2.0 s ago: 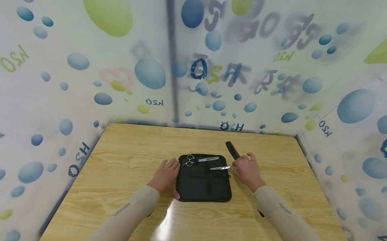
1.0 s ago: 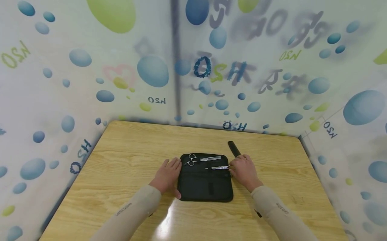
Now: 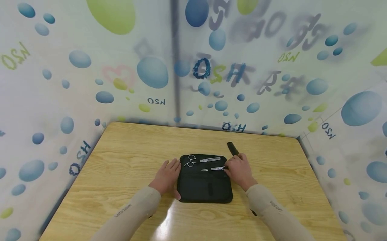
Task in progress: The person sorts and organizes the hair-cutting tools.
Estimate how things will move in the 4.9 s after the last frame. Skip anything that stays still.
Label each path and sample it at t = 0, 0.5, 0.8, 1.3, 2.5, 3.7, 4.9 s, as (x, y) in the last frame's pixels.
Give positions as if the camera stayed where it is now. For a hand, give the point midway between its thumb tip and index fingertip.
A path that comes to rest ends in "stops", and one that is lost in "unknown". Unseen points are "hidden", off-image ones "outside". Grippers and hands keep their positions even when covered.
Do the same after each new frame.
silver straight-blade hair scissors: (221, 168) (217, 168) (216, 169) (214, 168) (212, 169) (210, 169) (208, 169)
right hand: (223, 169) (219, 169) (217, 169) (215, 169) (213, 169) (218, 171) (216, 171)

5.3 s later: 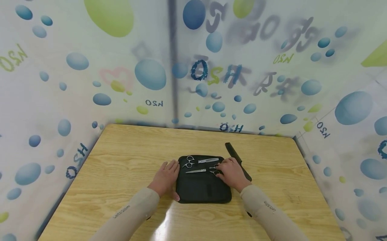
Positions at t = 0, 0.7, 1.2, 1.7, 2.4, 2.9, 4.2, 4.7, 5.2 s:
right hand: (213, 171) (211, 172) (210, 172) (210, 172) (214, 169) (230, 165) (241, 172) stops

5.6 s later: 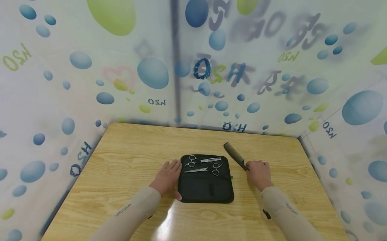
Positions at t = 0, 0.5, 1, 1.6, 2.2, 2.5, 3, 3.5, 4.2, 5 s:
black handled comb: (238, 159) (237, 159) (237, 159) (234, 157) (227, 157) (216, 163) (205, 168) (202, 172) (200, 173) (189, 175)
right hand: (244, 169) (243, 171) (244, 170) (242, 168) (234, 167) (228, 171) (220, 176) (216, 179) (215, 179) (223, 174)

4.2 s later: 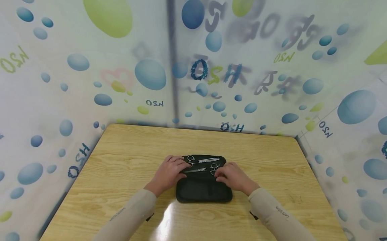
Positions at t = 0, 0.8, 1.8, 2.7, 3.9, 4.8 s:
black handled comb: (198, 173) (187, 175) (183, 183) (183, 184) (190, 187) (196, 188)
left hand: (185, 171) (168, 171) (162, 177) (164, 179) (170, 186) (177, 188)
right hand: (213, 179) (221, 174) (223, 182) stops

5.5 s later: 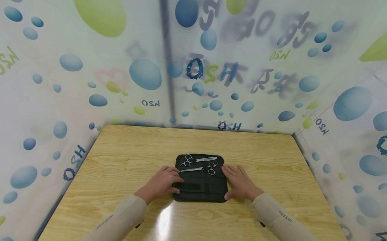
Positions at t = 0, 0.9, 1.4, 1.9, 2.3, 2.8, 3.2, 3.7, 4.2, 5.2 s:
left hand: (178, 188) (181, 189) (181, 189) (179, 188) (178, 188) (178, 189) (177, 188) (177, 188) (179, 188) (169, 166)

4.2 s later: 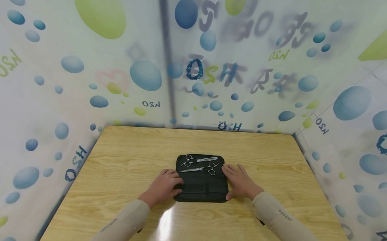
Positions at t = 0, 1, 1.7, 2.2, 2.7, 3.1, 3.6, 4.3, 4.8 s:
left hand: (179, 188) (169, 167) (172, 164) (174, 165) (176, 164) stops

